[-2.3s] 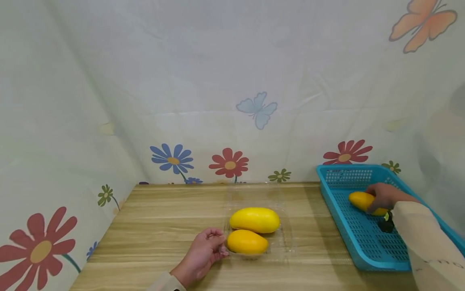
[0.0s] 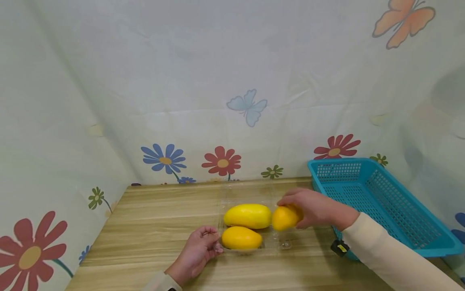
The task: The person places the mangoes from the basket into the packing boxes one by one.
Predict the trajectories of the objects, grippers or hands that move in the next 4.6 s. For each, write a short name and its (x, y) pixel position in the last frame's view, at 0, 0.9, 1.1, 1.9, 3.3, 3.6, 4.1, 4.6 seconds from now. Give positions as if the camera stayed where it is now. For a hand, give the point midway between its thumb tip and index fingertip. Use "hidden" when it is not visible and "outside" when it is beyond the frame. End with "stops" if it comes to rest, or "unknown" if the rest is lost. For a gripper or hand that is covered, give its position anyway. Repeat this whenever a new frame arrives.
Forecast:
yellow-orange mango: (286, 217) (271, 232) stops
left hand: (215, 230) (215, 229) (216, 230) (215, 229) (216, 229) (216, 230) (216, 229) (210, 207)
right hand: (280, 215) (267, 224) (267, 225) (265, 229) (265, 231) (264, 222) (265, 210) (273, 193)

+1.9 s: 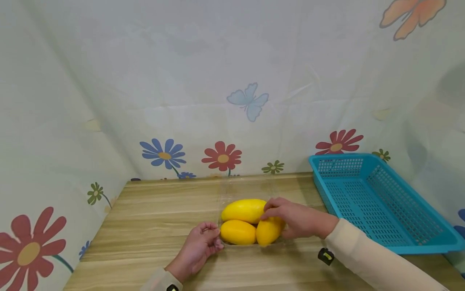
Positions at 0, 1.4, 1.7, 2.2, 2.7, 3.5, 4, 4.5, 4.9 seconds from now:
left hand: (216, 225) (216, 225) (216, 226) (216, 225) (211, 203) (221, 198) (221, 193) stops
right hand: (265, 225) (265, 227) (265, 219) (265, 206) (274, 189) (272, 193) stops

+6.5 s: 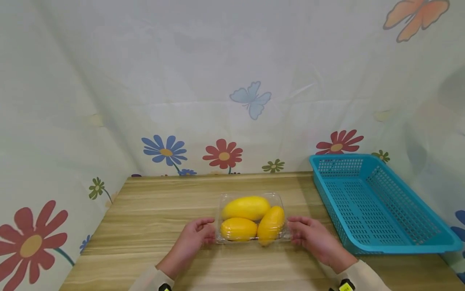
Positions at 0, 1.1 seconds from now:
left hand: (211, 221) (216, 230)
right hand: (281, 218) (279, 228)

